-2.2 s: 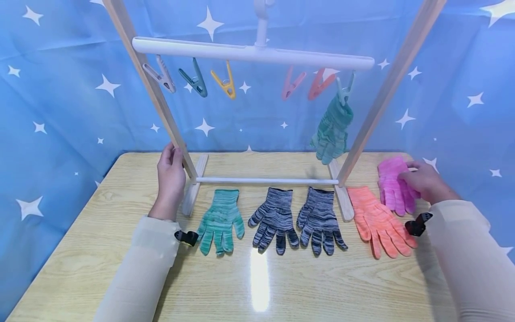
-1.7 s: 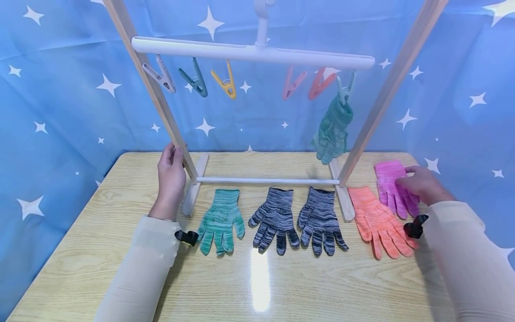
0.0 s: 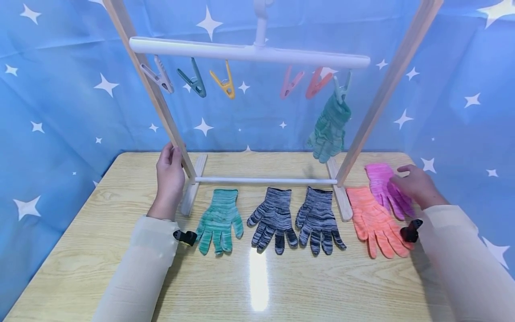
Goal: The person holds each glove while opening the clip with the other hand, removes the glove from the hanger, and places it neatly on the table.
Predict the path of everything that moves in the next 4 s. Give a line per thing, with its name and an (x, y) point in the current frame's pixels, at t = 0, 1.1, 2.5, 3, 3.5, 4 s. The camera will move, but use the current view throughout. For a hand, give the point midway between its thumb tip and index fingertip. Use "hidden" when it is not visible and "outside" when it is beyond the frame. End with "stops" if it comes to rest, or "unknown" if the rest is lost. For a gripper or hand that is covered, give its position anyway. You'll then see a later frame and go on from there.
left hand: (184, 143) (183, 142) (184, 142) (182, 143) (173, 137) (207, 132)
right hand: (403, 174) (390, 154) (365, 108) (369, 105) (375, 105) (366, 92)

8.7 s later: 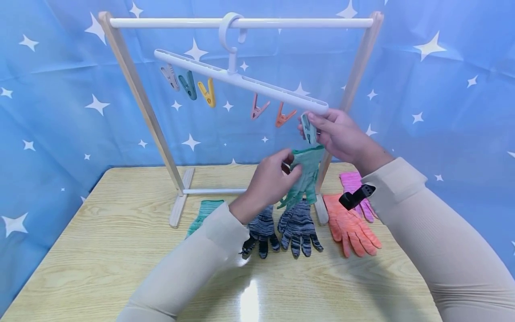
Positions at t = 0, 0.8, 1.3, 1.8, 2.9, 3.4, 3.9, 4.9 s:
green knit glove: (303, 176) (267, 183) (249, 186) (244, 187) (239, 194) (233, 194) (220, 195) (173, 204)
mint green clip: (309, 129) (310, 128) (308, 130) (318, 105) stops
left hand: (305, 168) (265, 178) (245, 180) (239, 182) (234, 190) (227, 190) (212, 190) (168, 188)
right hand: (309, 117) (309, 117) (308, 122) (327, 147) (325, 168) (325, 176) stops

